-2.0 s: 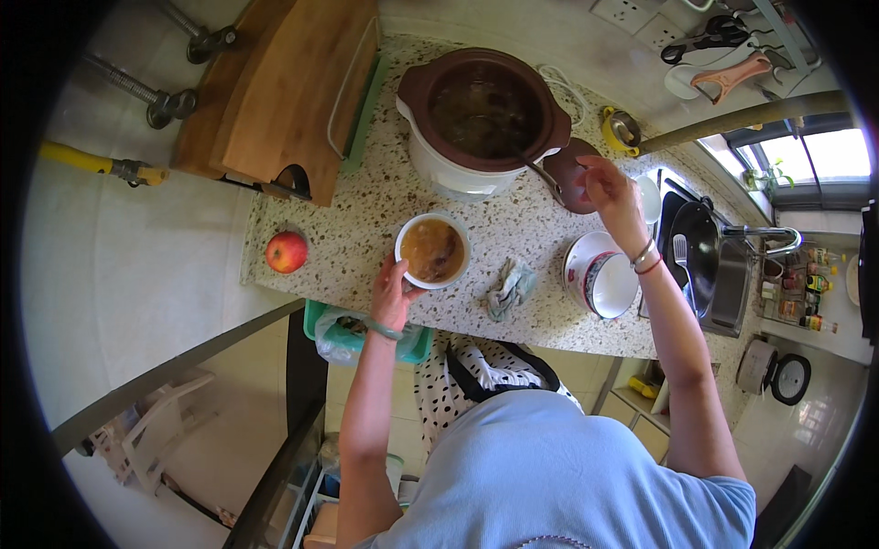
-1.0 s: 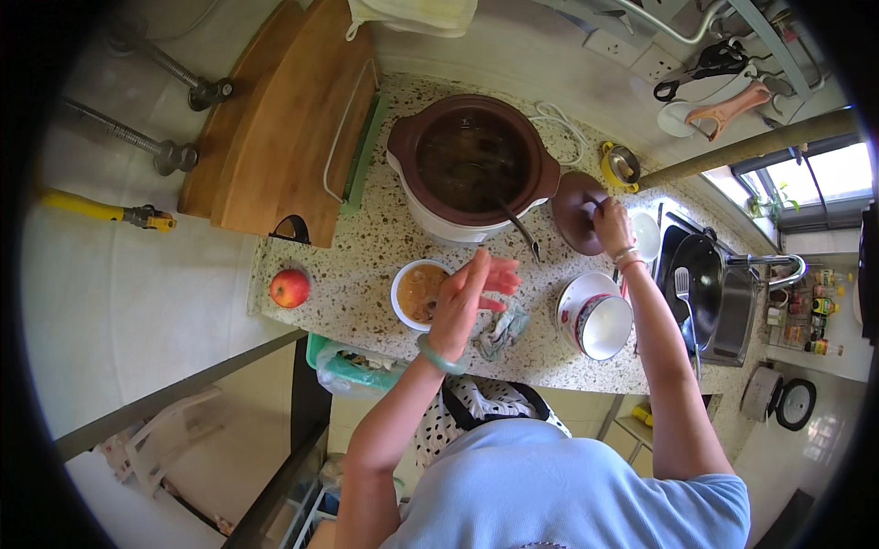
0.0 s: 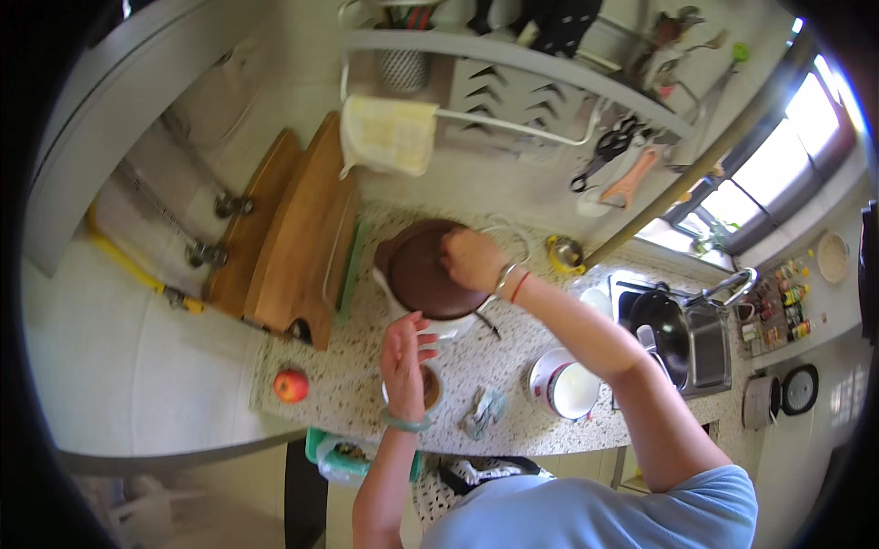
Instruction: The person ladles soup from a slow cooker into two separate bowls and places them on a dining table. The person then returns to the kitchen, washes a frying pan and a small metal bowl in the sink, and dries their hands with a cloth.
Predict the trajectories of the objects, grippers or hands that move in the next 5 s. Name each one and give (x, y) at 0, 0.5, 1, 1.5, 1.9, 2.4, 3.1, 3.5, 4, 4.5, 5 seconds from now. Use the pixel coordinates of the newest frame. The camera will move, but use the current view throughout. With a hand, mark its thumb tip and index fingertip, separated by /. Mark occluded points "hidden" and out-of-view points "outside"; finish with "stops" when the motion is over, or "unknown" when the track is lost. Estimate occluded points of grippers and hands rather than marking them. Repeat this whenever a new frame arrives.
white bowl of soup: (413, 388) (413, 388) (413, 388) (413, 388) (413, 388) (413, 388) (413, 388) (411, 387) (407, 396) (311, 497) (195, 548)
metal spoon: hidden hidden hidden (680, 26) (706, 5) (561, 278) (442, 393) (441, 393) (143, 459) stops
left hand: (406, 325)/(419, 315) (461, 262)/(481, 256) (614, 231)/(605, 200) (633, 225)/(630, 200) (647, 205)/(645, 175) (578, 321)/(561, 267) (416, 411)/(417, 405) (403, 400)/(392, 389) (397, 407)/(391, 393) (321, 496)/(319, 475) (218, 545)/(220, 531)
right hand: (450, 259)/(454, 257) (539, 171)/(531, 180) (711, 50)/(708, 52) (688, 17)/(685, 29) unknown

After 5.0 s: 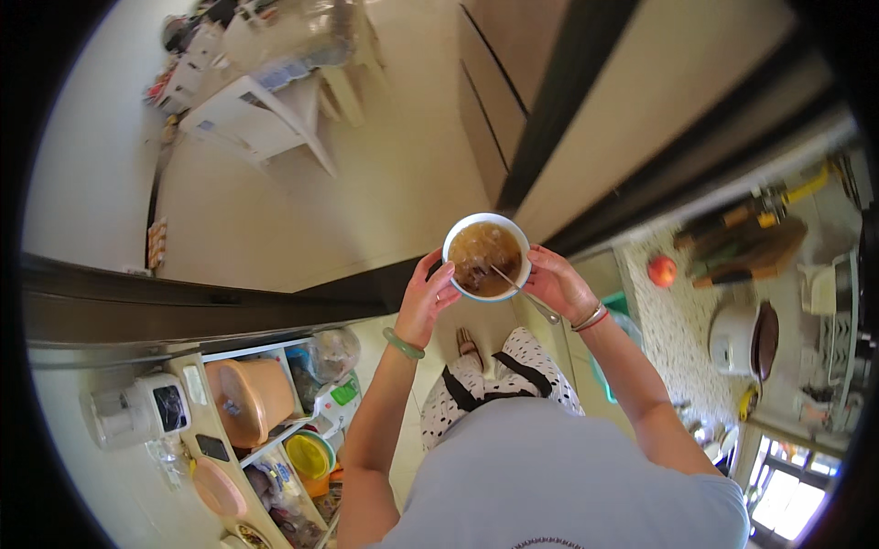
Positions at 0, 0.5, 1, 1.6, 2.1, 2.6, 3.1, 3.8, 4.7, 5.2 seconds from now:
white bowl of soup: (486, 257) (335, 109) (281, 38) (273, 23) (275, 38) (274, 48) (247, 33) (247, 33) hidden hidden
left hand: (449, 265)/(446, 250) (329, 156)/(338, 158) (280, 85)/(292, 88) (274, 54)/(280, 60) (274, 71)/(280, 74) (276, 79)/(275, 89) (257, 80)/(265, 80) (263, 148)/(248, 161) (437, 350)/(425, 373) (504, 522)/(484, 526)
right hand: (535, 252)/(519, 250) (395, 118)/(387, 127) (327, 53)/(320, 65) (309, 35)/(304, 43) (298, 51)/(297, 60) (297, 59)/(297, 68) (290, 34)/(283, 48) (221, 129)/(229, 148) (332, 401)/(350, 403) (401, 531)/(436, 532)

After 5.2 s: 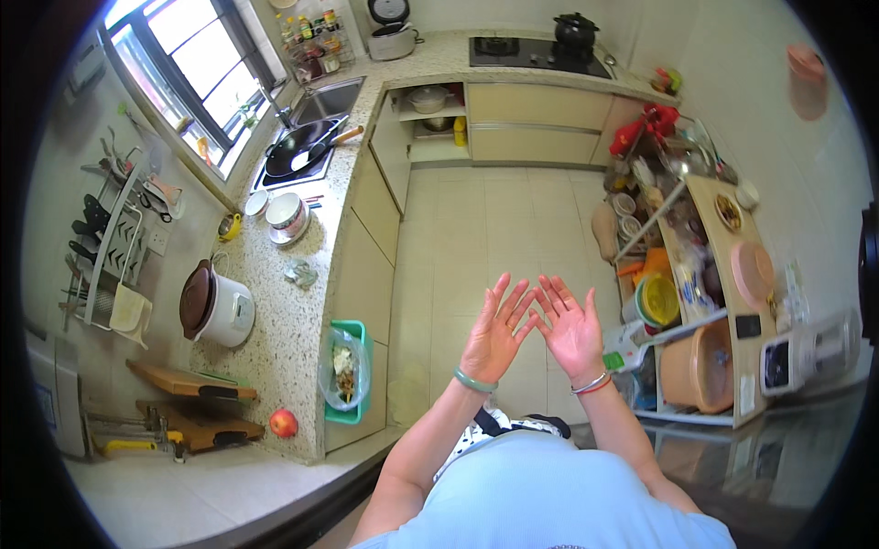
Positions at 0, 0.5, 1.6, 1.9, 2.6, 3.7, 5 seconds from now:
black wok with wooden handle: (301, 148) (301, 148) (301, 148) (301, 148) (300, 152) (279, 159) (330, 95)
slotted metal spatula: (316, 148) (316, 148) (316, 148) (316, 148) (312, 149) (308, 137) (346, 80)
left hand: (486, 293)/(508, 276) (445, 190)/(466, 192) (346, 130)/(352, 128) (340, 150)/(347, 154) (351, 146)/(354, 148) (341, 157)/(341, 161) (368, 87)/(367, 92)
right hand: (591, 288)/(557, 280) (532, 173)/(517, 175) (370, 97)/(370, 99) (351, 115)/(350, 117) (342, 136)/(349, 135) (345, 119)/(345, 116) (377, 69)/(376, 68)

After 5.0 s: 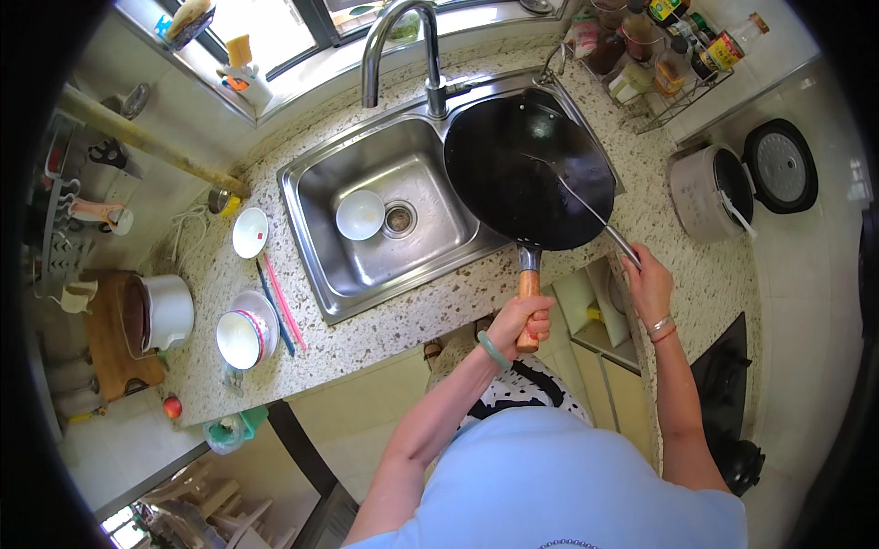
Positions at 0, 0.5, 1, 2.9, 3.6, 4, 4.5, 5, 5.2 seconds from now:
black wok with wooden handle: (529, 172) (530, 154) (535, 156) (523, 151) stops
slotted metal spatula: (575, 195) (567, 175) (561, 164) stops
round metal sink stopper: (537, 4) (537, 4) (537, 4) (550, 11) (569, 21) (419, 207) (317, 288) (296, 299) (291, 294)
left hand: (551, 298)/(536, 304) (572, 265)/(562, 270) (591, 256)/(588, 276) (359, 248)/(359, 255) (399, 241)/(403, 240) (405, 229)/(418, 230) (317, 304)/(325, 299) (306, 313)/(299, 311) (306, 312)/(293, 312)
right hand: (624, 258)/(630, 248) (620, 222)/(623, 213) (634, 208)/(629, 192) (550, 10)/(553, 8) (565, 16)/(568, 19) (432, 212)/(434, 205) (405, 237)/(406, 233) (411, 232)/(411, 229) (411, 221)/(408, 222)

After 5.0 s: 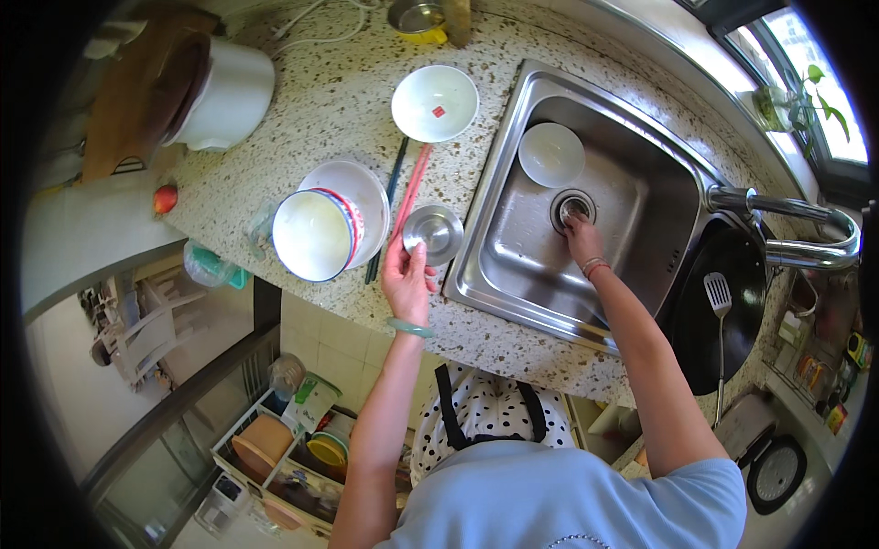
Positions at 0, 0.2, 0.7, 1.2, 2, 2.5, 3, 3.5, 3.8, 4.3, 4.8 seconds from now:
metal sink strainer basket: (573, 211) (576, 209) (459, 175) (199, 279) (232, 261) (207, 272) (212, 295) (571, 254) (580, 225) (570, 216) (570, 209)
left hand: (420, 244)/(410, 229) (423, 246)/(403, 225) (341, 290)/(342, 238) (192, 281)/(203, 263) (240, 277)/(231, 252) (212, 285)/(203, 260) (213, 322)/(207, 270) (489, 314)/(497, 284) (449, 257)/(447, 240) (436, 236)/(418, 201) (414, 228)/(406, 203)
right hand: (567, 226)/(567, 222) (582, 226)/(577, 221) (473, 238)/(450, 221) (215, 287)/(210, 277) (250, 280)/(244, 277) (234, 273)/(232, 266) (224, 285)/(231, 275) (586, 262)/(591, 252) (593, 230)/(598, 223) (579, 222)/(584, 215) (507, 230)/(509, 219)

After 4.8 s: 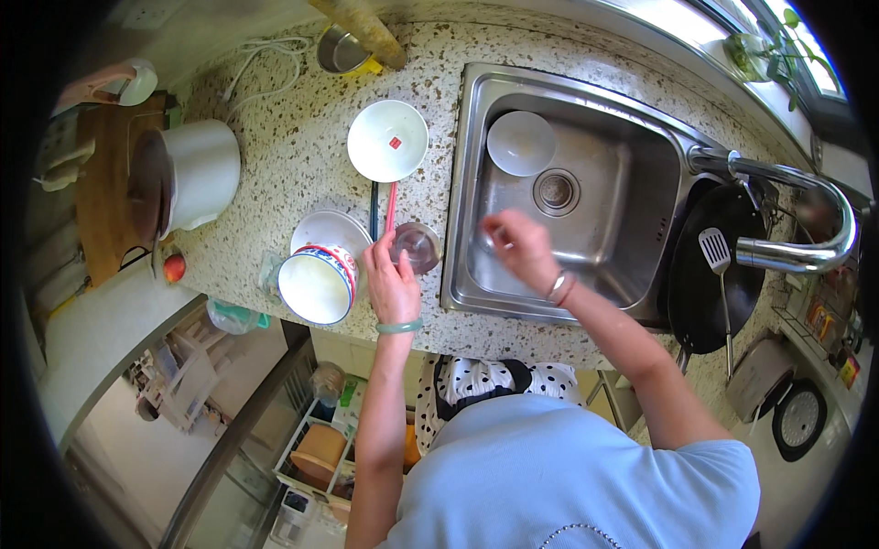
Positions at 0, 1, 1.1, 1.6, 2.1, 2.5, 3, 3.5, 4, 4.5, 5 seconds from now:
round metal sink stopper: (412, 248) (560, 204) (559, 197) (556, 191) (554, 195) (554, 195) (554, 195) hidden hidden hidden hidden
crumpled grey-green cloth: (269, 279) (269, 279) (269, 279) (269, 279) (269, 279) (269, 279) (269, 279) (273, 267) (212, 359) (213, 324) (218, 315)
left hand: (403, 253)/(390, 232) (489, 271)/(489, 251) (499, 275)/(500, 256) (492, 276)/(492, 257) (491, 299)/(488, 282) (423, 340)/(423, 321) (287, 366)/(288, 345) (247, 372)/(248, 352) (214, 362)/(207, 352) (209, 337)/(225, 319) (219, 326)/(220, 317)
right hand: (490, 234)/(489, 223) (559, 209)/(562, 204) (561, 202)/(563, 196) (555, 194)/(554, 189) (559, 197)/(560, 186) (535, 255)/(525, 247) (283, 298)/(263, 275) (261, 269)/(262, 259) (194, 360)/(196, 347) (205, 331)/(201, 320) (206, 311)/(211, 308)

